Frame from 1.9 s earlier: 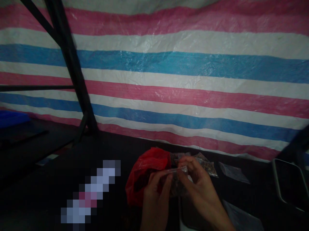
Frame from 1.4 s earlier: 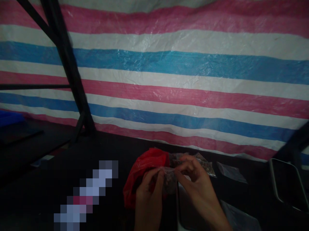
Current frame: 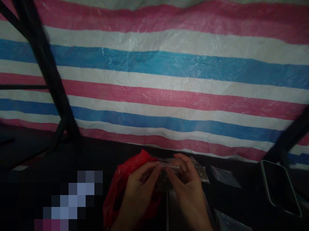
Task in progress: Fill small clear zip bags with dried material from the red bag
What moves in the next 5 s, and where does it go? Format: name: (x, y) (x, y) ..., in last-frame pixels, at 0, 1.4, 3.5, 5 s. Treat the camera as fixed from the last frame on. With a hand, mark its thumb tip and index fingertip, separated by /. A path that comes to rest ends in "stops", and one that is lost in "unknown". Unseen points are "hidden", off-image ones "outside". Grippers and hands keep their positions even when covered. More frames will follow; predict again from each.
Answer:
red plastic bag: (127, 180) (127, 180) (127, 180) (117, 186)
filled clear zip bag: (165, 176) (171, 168) stops
left hand: (162, 167)/(164, 169) (149, 166)/(154, 171) (172, 198)/(181, 195) (113, 183)/(110, 173)
right hand: (165, 167)/(172, 157) (231, 225)/(218, 202) unknown

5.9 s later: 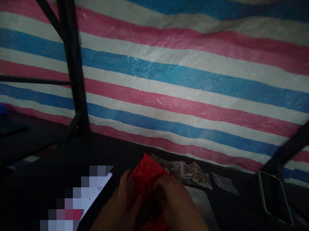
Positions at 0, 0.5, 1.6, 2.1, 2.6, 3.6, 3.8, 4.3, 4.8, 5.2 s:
red plastic bag: (147, 187) (149, 192) (147, 191) (144, 177) stops
small clear zip bag: hidden (129, 178) (129, 180) (139, 180) (150, 189) (155, 182) (156, 181) (151, 182) (147, 183) (145, 183)
left hand: (135, 191)/(128, 172) (137, 177)/(122, 160) (141, 177)/(131, 168) (131, 185)/(136, 173) (143, 193)/(152, 180) (159, 182)/(163, 170) (158, 180)/(163, 170) (155, 181)/(162, 171) (155, 183)/(159, 169) (153, 187)/(150, 160)
right hand: (165, 201)/(151, 193) (169, 203)/(156, 188) (161, 206)/(147, 193) (165, 191)/(156, 180) (167, 196)/(157, 181) (168, 188)/(152, 175) (169, 189)/(151, 176) (162, 184)/(148, 178) (163, 186)/(149, 180) (160, 187)/(146, 181)

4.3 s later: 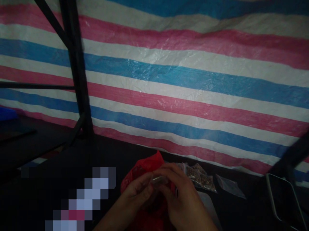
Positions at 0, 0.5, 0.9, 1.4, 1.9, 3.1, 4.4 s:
red plastic bag: (145, 180) (145, 180) (145, 180) (145, 180) (146, 191) (150, 190) (152, 191)
small clear zip bag: (152, 185) (147, 185) (146, 186) (148, 188) (127, 179) (130, 177) (142, 178)
small clear scoop cup: (160, 180) (159, 182) (157, 183) (157, 178) hidden hidden (154, 172)
left hand: (156, 184)/(163, 173) (156, 185)/(160, 171) (154, 189)/(151, 162) (157, 189)/(161, 175) (138, 175)/(139, 178) (142, 174)/(139, 171) (147, 176)/(149, 163)
right hand: (163, 187)/(148, 180) (165, 188)/(149, 183) (162, 190)/(147, 184) (163, 186)/(149, 180) (166, 197)/(149, 183) (162, 199)/(149, 187) (158, 182)/(151, 165)

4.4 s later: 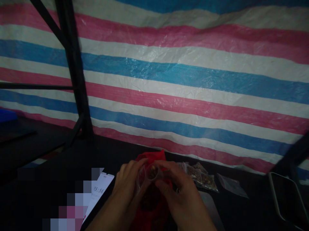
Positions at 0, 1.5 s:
small clear zip bag: (141, 178) (152, 185)
small clear scoop cup: (154, 172) (162, 180)
left hand: (146, 176)/(148, 163) (158, 188)/(155, 165)
right hand: (158, 182)/(151, 165) (165, 189)/(152, 173)

